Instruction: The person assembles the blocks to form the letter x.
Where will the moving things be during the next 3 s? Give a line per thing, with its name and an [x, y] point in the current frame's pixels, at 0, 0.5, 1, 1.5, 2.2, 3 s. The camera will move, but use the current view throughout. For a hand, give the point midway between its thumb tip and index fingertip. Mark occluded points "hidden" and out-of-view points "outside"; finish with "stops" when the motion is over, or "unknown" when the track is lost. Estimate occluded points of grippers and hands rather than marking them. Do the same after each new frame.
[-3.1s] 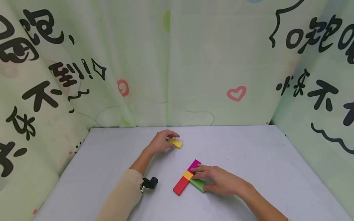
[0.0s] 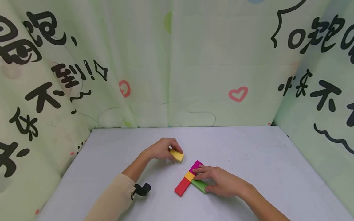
yellow rectangular block: [177, 155] [176, 160] [178, 164] [179, 167] [181, 169] hidden
left hand: [184, 156] [184, 160] [185, 165] [186, 168] [188, 170] unknown

